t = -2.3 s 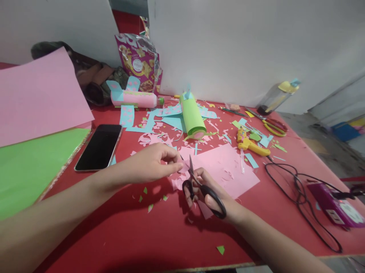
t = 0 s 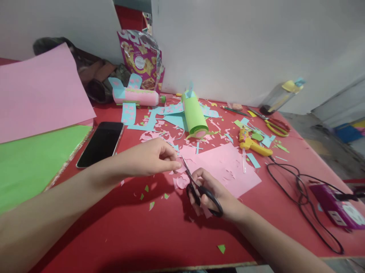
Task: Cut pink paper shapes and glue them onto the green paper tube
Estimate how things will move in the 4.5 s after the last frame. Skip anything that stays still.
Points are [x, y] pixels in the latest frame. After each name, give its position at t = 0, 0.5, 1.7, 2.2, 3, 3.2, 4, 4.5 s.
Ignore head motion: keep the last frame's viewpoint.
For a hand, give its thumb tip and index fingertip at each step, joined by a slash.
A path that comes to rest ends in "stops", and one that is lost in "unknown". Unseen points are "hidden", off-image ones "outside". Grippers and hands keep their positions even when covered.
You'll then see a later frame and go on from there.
black-handled scissors: [197, 188] [199, 188] [199, 186] [201, 186] [200, 183] [199, 184] [199, 183] [208, 173]
small pink paper piece: [182, 165] [184, 165] [186, 166] [188, 167] [192, 166] [192, 166] [193, 166] [193, 173]
left hand: [180, 166]/[171, 174] [184, 169]/[174, 177] [187, 167]/[177, 176] [191, 167]/[179, 176] [195, 163]/[186, 177] [194, 163]/[186, 178] [193, 163]/[184, 177] [193, 171]/[186, 181]
right hand: [204, 198]/[197, 186] [207, 196]/[196, 186] [206, 195]/[197, 184] [210, 193]/[198, 183] [205, 190]/[198, 181] [203, 189]/[198, 182] [199, 188]/[199, 182] [207, 179]/[209, 172]

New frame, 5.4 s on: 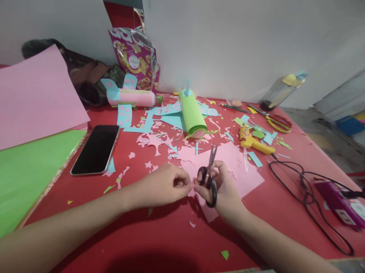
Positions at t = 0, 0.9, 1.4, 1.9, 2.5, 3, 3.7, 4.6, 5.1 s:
black-handled scissors: [209, 177] [216, 172] [215, 172] [200, 185] [200, 187] [201, 187] [200, 187] [198, 190] [198, 190]
small pink paper piece: [193, 186] [197, 179] [193, 174] [180, 154] [187, 162] [187, 162] [186, 162] [182, 162] [183, 163]
left hand: [190, 186]/[183, 198] [198, 181]/[191, 191] [193, 172]/[186, 186] [183, 154]/[176, 166] [187, 162]/[178, 173] [188, 163]/[178, 175] [187, 163]/[178, 175] [181, 165]/[169, 175] [185, 165]/[174, 177]
right hand: [193, 188]/[210, 172] [200, 180]/[216, 170] [198, 178]/[215, 171] [207, 196]/[200, 185] [211, 200]/[198, 190] [214, 201]/[199, 191] [214, 199]/[200, 192] [209, 200]/[202, 193] [210, 202]/[201, 193]

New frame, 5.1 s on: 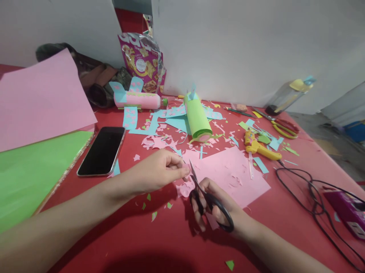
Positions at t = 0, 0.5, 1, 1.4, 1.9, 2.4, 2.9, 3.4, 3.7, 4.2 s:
small pink paper piece: [189, 168] [189, 169] [189, 169] [191, 171] [192, 173] stops
left hand: [191, 170]/[180, 182] [192, 171]/[182, 183] [192, 173]/[184, 184] [193, 175]/[185, 186] [199, 173]/[193, 186] [197, 174]/[189, 189] [199, 174]/[194, 192] [200, 174]/[196, 195] [198, 174]/[194, 193] [197, 174]/[190, 191]
right hand: [217, 211]/[207, 200] [216, 210]/[207, 199] [215, 209]/[207, 200] [218, 209]/[207, 199] [217, 206]/[205, 199] [212, 206]/[203, 199] [208, 205]/[202, 202] [205, 204]/[199, 200] [204, 204]/[199, 200] [204, 206]/[202, 201]

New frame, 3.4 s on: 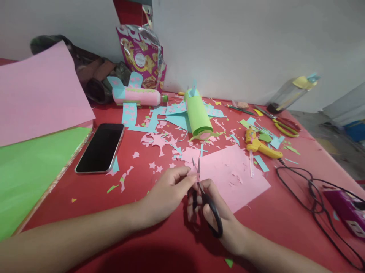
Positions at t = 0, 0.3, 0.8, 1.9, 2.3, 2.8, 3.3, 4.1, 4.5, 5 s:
black-handled scissors: [203, 196] [202, 196] [202, 195] [220, 182] [216, 186] [217, 185] [221, 179] [206, 192] [206, 196] [206, 196]
small pink paper piece: [194, 174] [194, 173] [194, 173] [198, 195] [197, 199] [199, 194] [201, 187] [186, 153] [192, 164] [192, 166]
left hand: [200, 173]/[196, 193] [199, 173]/[194, 191] [198, 172]/[190, 189] [199, 193]/[186, 205] [193, 203]/[182, 207] [196, 189]/[186, 200] [203, 186]/[196, 199] [187, 153]/[178, 164] [190, 165]/[183, 176] [192, 168]/[185, 179]
right hand: [206, 203]/[200, 198] [204, 203]/[199, 198] [205, 205]/[202, 199] [202, 191]/[217, 182] [194, 200]/[212, 184] [199, 195]/[215, 184] [203, 186]/[220, 181] [211, 212]/[204, 188] [220, 218]/[202, 193] [220, 217]/[202, 195]

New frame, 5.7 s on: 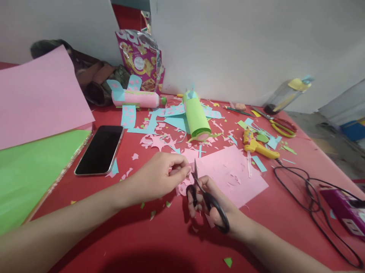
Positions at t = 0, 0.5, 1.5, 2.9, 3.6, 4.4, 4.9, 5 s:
black-handled scissors: [203, 196] [203, 195] [203, 194] [201, 195] [200, 194] [202, 189] [216, 183] [216, 184]
small pink paper piece: [190, 168] [189, 167] [190, 167] [192, 170] [191, 171] [192, 172] [198, 193] [198, 193]
left hand: [191, 167]/[184, 179] [189, 167]/[177, 179] [192, 168]/[179, 180] [193, 170]/[189, 187] [194, 169]/[189, 187] [194, 174]/[189, 190] [198, 193]/[184, 199] [199, 194]/[184, 200]
right hand: [218, 213]/[201, 195] [214, 210]/[204, 195] [210, 206]/[203, 195] [208, 204]/[202, 196] [202, 203]/[199, 197] [201, 196]/[206, 190] [199, 192]/[214, 180] [198, 193]/[214, 180]

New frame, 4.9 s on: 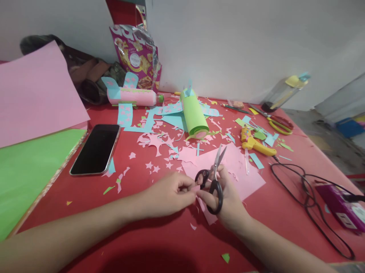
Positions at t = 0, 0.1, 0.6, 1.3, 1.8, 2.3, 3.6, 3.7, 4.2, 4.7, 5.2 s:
black-handled scissors: [214, 180] [214, 181] [215, 178] [207, 181] [201, 191] stops
small pink paper piece: [196, 190] [196, 190] [198, 187] [187, 164] [183, 155] [187, 164] [185, 163] [185, 163] [185, 165] [185, 165] [188, 168]
left hand: [196, 191]/[182, 197] [196, 191]/[182, 198] [194, 182]/[190, 194] [187, 164]/[179, 176] [183, 157]/[174, 168] [187, 165]/[178, 176] [183, 166]/[172, 176] [183, 166]/[171, 176] [182, 169]/[170, 177] [183, 168]/[171, 177] [188, 168]/[180, 180]
right hand: [196, 190]/[212, 178] [196, 191]/[212, 178] [198, 186]/[214, 178] [197, 190]/[208, 183] [207, 204]/[201, 195] [208, 207]/[202, 197] [205, 204]/[202, 197] [206, 203]/[202, 197] [205, 203]/[202, 196] [204, 203]/[201, 197] [206, 199]/[201, 195]

